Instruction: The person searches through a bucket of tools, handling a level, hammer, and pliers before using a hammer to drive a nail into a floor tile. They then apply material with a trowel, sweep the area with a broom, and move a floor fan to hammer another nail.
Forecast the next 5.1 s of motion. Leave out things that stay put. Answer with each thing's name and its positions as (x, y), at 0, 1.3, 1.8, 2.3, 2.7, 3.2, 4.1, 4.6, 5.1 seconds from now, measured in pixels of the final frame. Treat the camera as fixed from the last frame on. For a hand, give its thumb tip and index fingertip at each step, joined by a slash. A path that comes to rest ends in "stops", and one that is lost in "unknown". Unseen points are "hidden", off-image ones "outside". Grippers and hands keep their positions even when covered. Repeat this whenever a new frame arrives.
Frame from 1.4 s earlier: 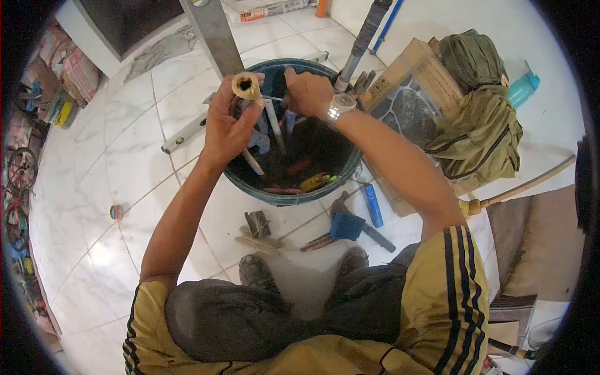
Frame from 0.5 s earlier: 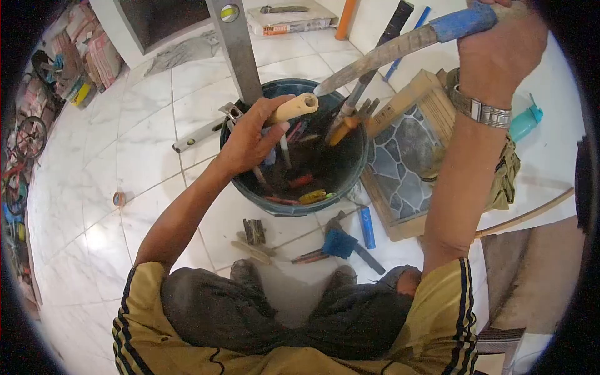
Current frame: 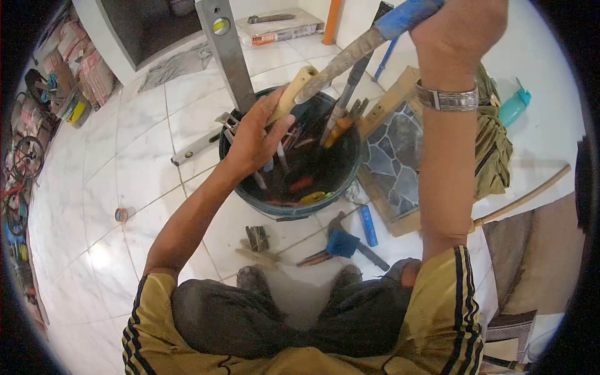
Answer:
cream plastic tube sheath: (292, 95) (280, 131) (269, 148) (259, 163) (255, 151) (278, 145) (326, 136) (294, 147) (299, 145)
long chisel with blue tape: (375, 37) (388, 55) (374, 59) (357, 63) (350, 64) (372, 68) (399, 74) (293, 110) (301, 106)
left hand: (290, 122)/(287, 90) (295, 157)/(289, 124) unknown

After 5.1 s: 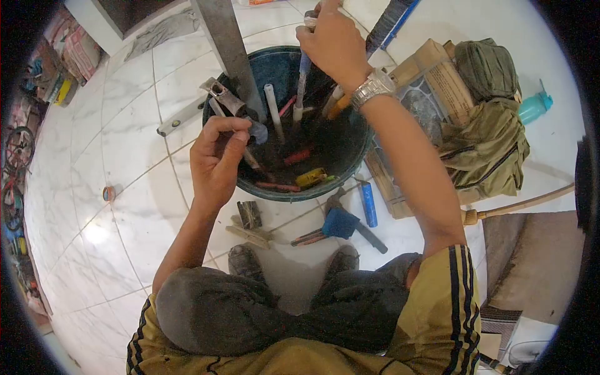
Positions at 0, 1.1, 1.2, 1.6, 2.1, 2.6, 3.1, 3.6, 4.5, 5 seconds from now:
cream plastic tube sheath: (298, 113) (289, 116) (287, 116) (280, 113) stops
long chisel with blue tape: (304, 70) (298, 73) (293, 72) (274, 68) (262, 66) (259, 61) stops
blue sponge: (339, 224) (339, 224) (339, 224) (339, 224) (339, 224) (339, 224) (339, 224) (348, 230) (338, 216) (283, 248)
bundle of thin reddish tools: (309, 238) (309, 238) (309, 238) (309, 238) (309, 238) (309, 238) (309, 238) (320, 232) (246, 215) (261, 234)
left hand: (241, 135)/(246, 127) (296, 67)/(296, 17) (291, 69)/(287, 26) (268, 42)/(257, 5) (246, 34)/(244, 8) (248, 237)/(260, 232) (239, 207)/(239, 195) (305, 240)/(316, 226) (237, 220)/(241, 208) (262, 254)/(269, 225)
right hand: (296, 33)/(325, 16) (300, 41)/(298, 23) (295, 40)/(293, 21) (297, 29)/(299, 25) (332, 78)/(334, 71) (357, 127)/(351, 121) (344, 224)/(342, 212) (352, 233)/(354, 215) (346, 235)/(330, 196) (279, 247)/(291, 226)

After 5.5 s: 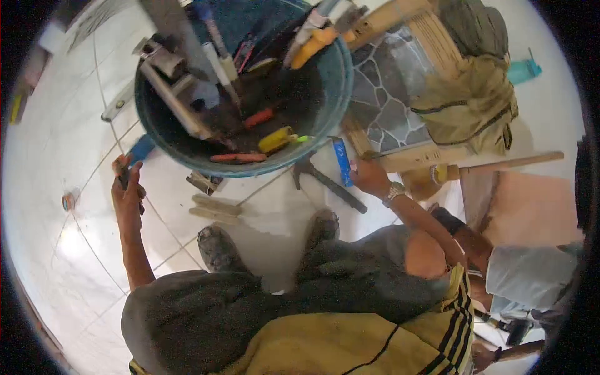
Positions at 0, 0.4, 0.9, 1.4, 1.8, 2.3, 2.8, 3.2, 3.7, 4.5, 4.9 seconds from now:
blue sponge: (141, 149) hidden hidden hidden (126, 131) stops
bundle of thin reddish tools: (127, 178) (137, 155) (144, 157) (141, 145) (212, 215) (131, 179) (159, 192) (217, 177) (379, 133) (509, 36) hidden
blue-handled trowel: (340, 155) (334, 148) (352, 146) (335, 150) (319, 167) (225, 163) (230, 166) stops
left hand: (133, 164)/(130, 155) (130, 138)/(149, 125) (148, 131)/(155, 121) (149, 113)/(155, 117) (215, 225)/(215, 206) (110, 164)/(125, 148) (162, 200)/(166, 174) (226, 204)/(217, 157) (369, 163)/(368, 114) (324, 180)/(331, 160) (222, 121)/(229, 102)
right hand: (350, 171)/(354, 163) (335, 170)/(347, 162) (290, 149)/(306, 113) (325, 147)/(337, 130) (336, 178)/(338, 166) (240, 173)/(243, 161) (454, 111)/(450, 99) (501, 39)/(506, 40) (413, 178)/(392, 119) (514, 33)/(510, 34) (520, 47)/(520, 48)

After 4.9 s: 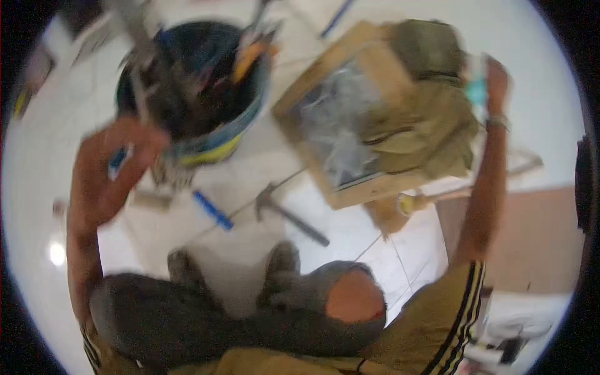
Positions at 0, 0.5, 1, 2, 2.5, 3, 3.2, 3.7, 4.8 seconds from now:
blue-handled trowel: (197, 194) (197, 194) (194, 192) (167, 211) (170, 201) stops
pale wooden sticks: (152, 200) (152, 200) (152, 200) (152, 200) (152, 200) (158, 184) (156, 183) hidden hidden
left hand: (153, 155)/(159, 143) (115, 165)/(122, 155) (198, 218)/(208, 196) (166, 216)/(170, 203) (218, 237)/(227, 218) (141, 184)/(143, 180) (145, 180)/(145, 175) (151, 168)/(147, 161) (203, 136)/(207, 135)
right hand: (477, 58)/(479, 59) (467, 85)/(470, 83) (264, 222)/(256, 219) (258, 224)/(255, 221) (231, 225)/(230, 220) (252, 227)/(250, 227) (266, 260)/(267, 257) (274, 267)/(275, 268) (272, 269)/(272, 268)

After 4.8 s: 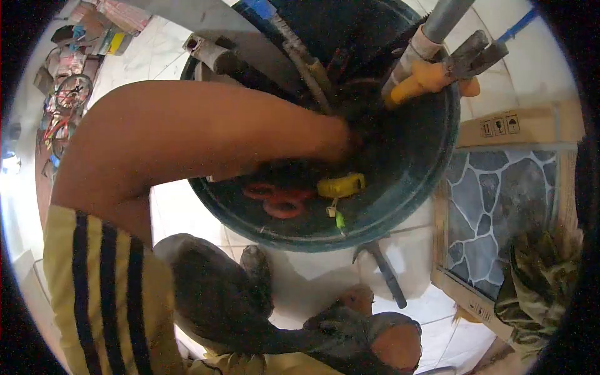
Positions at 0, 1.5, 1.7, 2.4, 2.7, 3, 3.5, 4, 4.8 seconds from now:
black claw hammer: (384, 270) (384, 270) (384, 270) (384, 270) (376, 262) (396, 277) (318, 364) (226, 337) (222, 328)
flat metal blade: hidden (360, 126) (374, 104) hidden hidden hidden hidden hidden hidden
left hand: (321, 158)/(329, 154) (361, 115)/(366, 104) (347, 70)/(350, 69) (285, 107)/(279, 99) (262, 105)/(246, 93) (257, 91)/(262, 77) (326, 111)/(336, 95) (348, 188)/(399, 163) (250, 350)/(255, 346)
right hand: (340, 297)/(341, 294) (334, 289)/(335, 282) (336, 287)/(338, 279) (375, 278)/(383, 273) (376, 271)/(386, 266) (380, 273)/(390, 269) (321, 341)/(326, 341) (225, 319)/(225, 317) (220, 319)/(222, 314)

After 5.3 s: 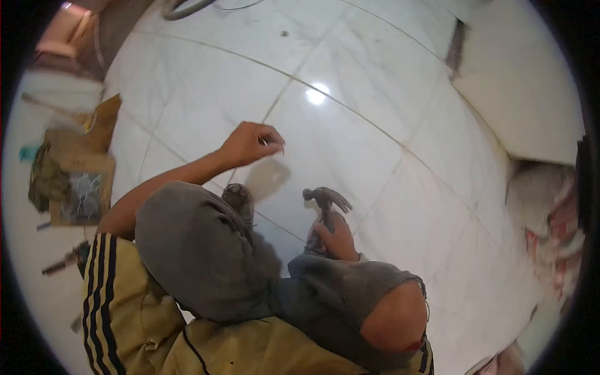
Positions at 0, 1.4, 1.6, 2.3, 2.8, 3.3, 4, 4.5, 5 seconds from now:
black claw hammer: (327, 217) (330, 141) (329, 141) (331, 145) (334, 143) (331, 138) (331, 140) (344, 131) (262, 129)
metal nail: (283, 151) (299, 109) (298, 109) (299, 106) (300, 108) (302, 110) (300, 110) hidden hidden
left hand: (281, 147)/(280, 144) (295, 112)/(295, 110) (296, 111)/(296, 108) (295, 110)/(293, 108) (294, 110)/(294, 107) (295, 112)/(294, 110) (295, 112)/(296, 110) (294, 112)/(291, 111) (254, 130)/(265, 135)
right hand: (319, 223)/(324, 223) (314, 143)/(323, 157) (313, 142)/(323, 155) (316, 147)/(324, 160) (318, 143)/(326, 156) (315, 139)/(323, 154) (316, 143)/(324, 154) (324, 143)/(332, 143) (259, 164)/(259, 143)

